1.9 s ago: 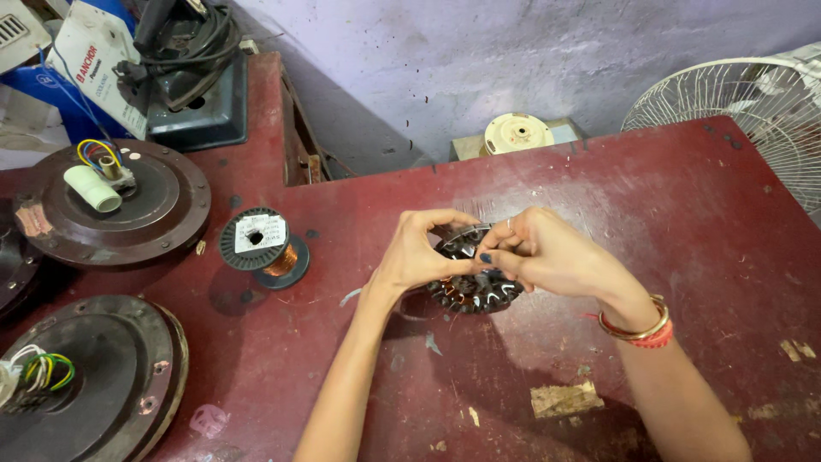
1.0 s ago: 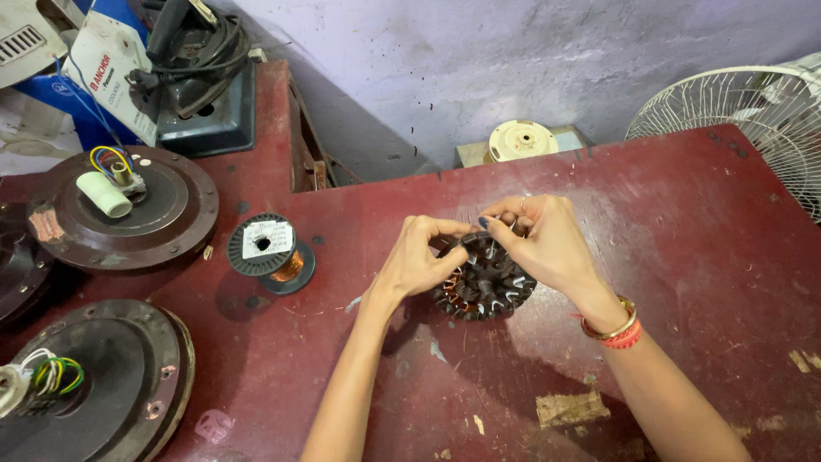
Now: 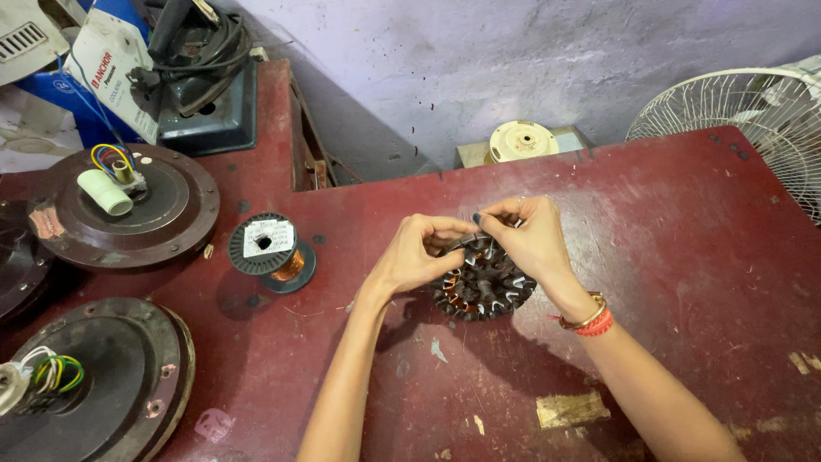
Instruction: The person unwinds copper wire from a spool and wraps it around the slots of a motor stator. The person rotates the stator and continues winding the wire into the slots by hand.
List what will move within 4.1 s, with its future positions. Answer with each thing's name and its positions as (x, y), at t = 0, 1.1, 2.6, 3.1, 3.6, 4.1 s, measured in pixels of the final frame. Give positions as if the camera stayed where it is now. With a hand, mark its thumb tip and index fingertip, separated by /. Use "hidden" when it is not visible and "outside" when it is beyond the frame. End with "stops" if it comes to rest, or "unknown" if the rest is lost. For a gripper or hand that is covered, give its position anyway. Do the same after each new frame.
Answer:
thin copper wire strand: (476, 218) (491, 224) (488, 285) (481, 273) (489, 243) (471, 225)
left hand: (458, 255)/(474, 232) (474, 268)/(478, 255) (470, 263)/(475, 229) (486, 278)/(492, 219) (474, 252)/(487, 213) (472, 257)/(484, 199)
right hand: (485, 217)/(483, 215) (508, 224)/(495, 209) (518, 291)/(490, 290) (503, 281)/(483, 273) (512, 251)/(500, 244) (483, 229)/(474, 219)

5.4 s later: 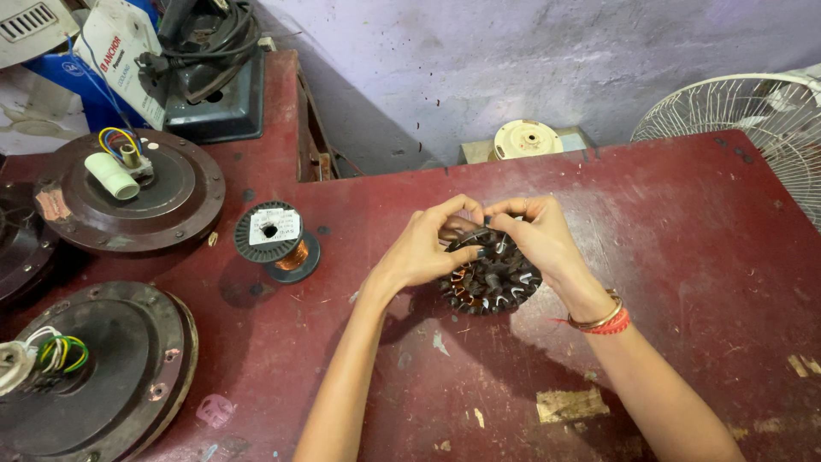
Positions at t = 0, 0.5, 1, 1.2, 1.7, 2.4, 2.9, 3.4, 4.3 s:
thin copper wire strand: (485, 217) (501, 223) (507, 232) (505, 238) (497, 274) (493, 266) (494, 216) stops
left hand: (478, 253)/(475, 221) (477, 252)/(478, 235) (475, 254)/(481, 243) (475, 255)/(482, 242) (478, 269)/(483, 232) (481, 255)/(480, 223) (473, 254)/(486, 227) (469, 255)/(471, 184) (469, 258)/(479, 235)
right hand: (493, 220)/(484, 218) (515, 220)/(506, 209) (526, 233)/(518, 225) (522, 242)/(515, 236) (515, 279)/(500, 273) (507, 274)/(500, 272) (520, 210)/(498, 211) (510, 205)/(481, 196) (517, 215)/(488, 205)

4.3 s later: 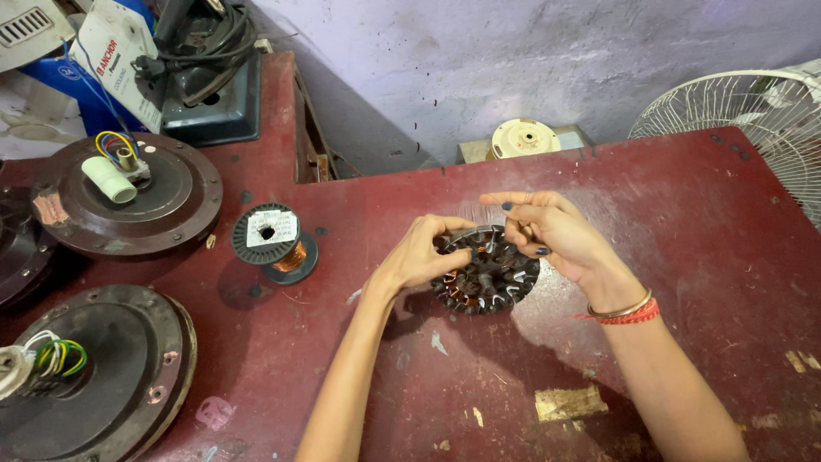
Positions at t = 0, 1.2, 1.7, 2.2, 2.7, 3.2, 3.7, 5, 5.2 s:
thin copper wire strand: (488, 210) (493, 241) (498, 274) (502, 279) (506, 285) (506, 288) (494, 309) (471, 198) (465, 194)
left hand: (466, 256)/(476, 233) (479, 257)/(482, 247) (473, 262)/(479, 241) (473, 259)/(472, 243) (462, 252)/(474, 248) (464, 228)/(465, 239) (464, 222)/(471, 221) (470, 244)/(474, 199) (480, 243)/(461, 174)
right hand: (513, 212)/(484, 203) (507, 247)/(501, 248) (517, 284)/(512, 281) (522, 287)/(515, 280) (522, 292)/(537, 284) (537, 288)/(538, 283) (522, 312)/(502, 309) (479, 198)/(472, 197) (476, 200)/(465, 185)

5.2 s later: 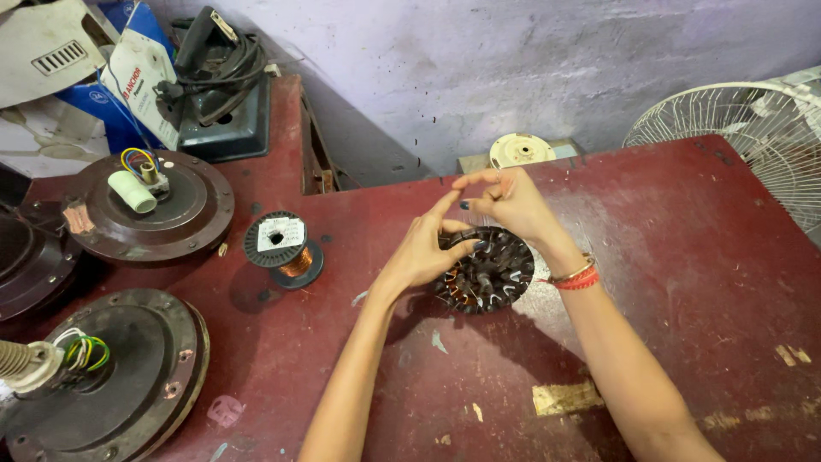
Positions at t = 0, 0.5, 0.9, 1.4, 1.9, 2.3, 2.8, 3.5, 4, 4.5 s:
round black motor stator: (484, 269) (483, 271) (484, 270) (482, 270) (468, 252) stops
thin copper wire strand: (459, 201) (452, 211) (460, 220) (473, 220) (472, 205) (475, 201) (484, 204) (485, 198) (486, 203) (484, 253)
left hand: (474, 246)/(454, 183) (468, 252)/(457, 169) (473, 252)/(477, 194) (471, 265)/(481, 224) (456, 242)/(460, 212) (461, 242)/(460, 214) (461, 242)/(462, 233) (464, 241)/(460, 230) (462, 240)/(456, 231) (465, 246)/(461, 222)
right hand: (470, 207)/(459, 193) (465, 211)/(458, 206) (474, 219)/(468, 221) (482, 221)/(474, 223) (482, 205)/(474, 206) (485, 197)/(482, 193) (493, 204)/(486, 193) (492, 193)/(496, 189) (490, 205)/(496, 201) (495, 256)/(486, 250)

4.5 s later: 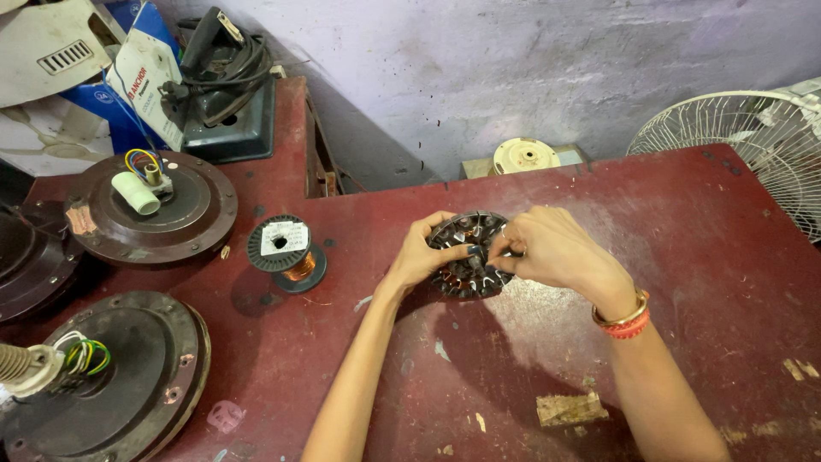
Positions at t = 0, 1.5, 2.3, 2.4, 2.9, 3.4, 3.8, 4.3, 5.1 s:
thin copper wire strand: (489, 259) (507, 221) (508, 218) (511, 224) (513, 235) (510, 206) (514, 209) (515, 208) hidden
right hand: (500, 262)/(491, 256) (536, 215)/(529, 209) (533, 232)/(503, 189) (533, 231)/(508, 201) (539, 235)/(528, 226) (524, 195)/(532, 194) (528, 198)/(531, 191) (530, 199)/(534, 196) (519, 334)/(510, 315)

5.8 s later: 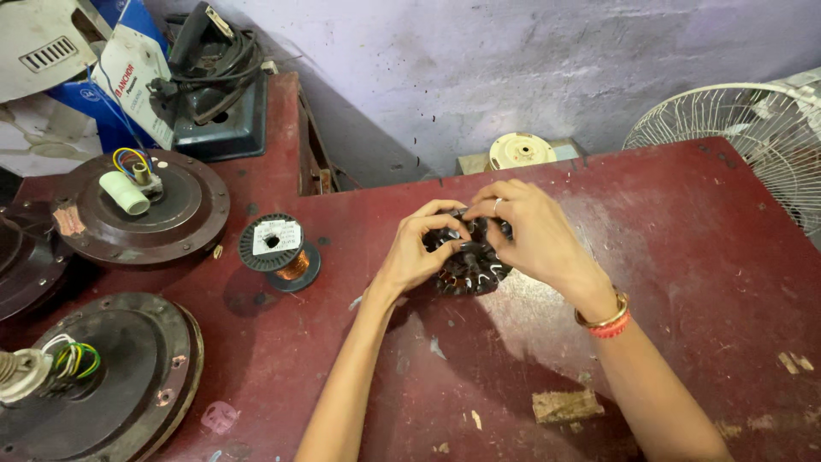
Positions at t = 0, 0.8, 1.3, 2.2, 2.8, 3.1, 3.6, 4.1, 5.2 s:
thin copper wire strand: hidden (461, 230) (452, 225) (444, 228) (436, 217) (438, 215) (425, 214) (424, 213) (436, 206)
left hand: (460, 245)/(463, 234) (452, 226)/(447, 224) (438, 218)/(438, 215) (435, 231)/(443, 228) (431, 222)/(436, 218) (431, 221)/(435, 215) (419, 214)/(421, 211) (416, 209)/(419, 208) (431, 206)/(437, 199)
right hand: (489, 228)/(470, 217) (478, 240)/(468, 229) (478, 241)/(463, 227) (479, 241)/(463, 227) (488, 203)/(465, 190) (480, 210)/(453, 203) (483, 267)/(442, 216) (375, 452)/(337, 419) (448, 223)/(439, 210)

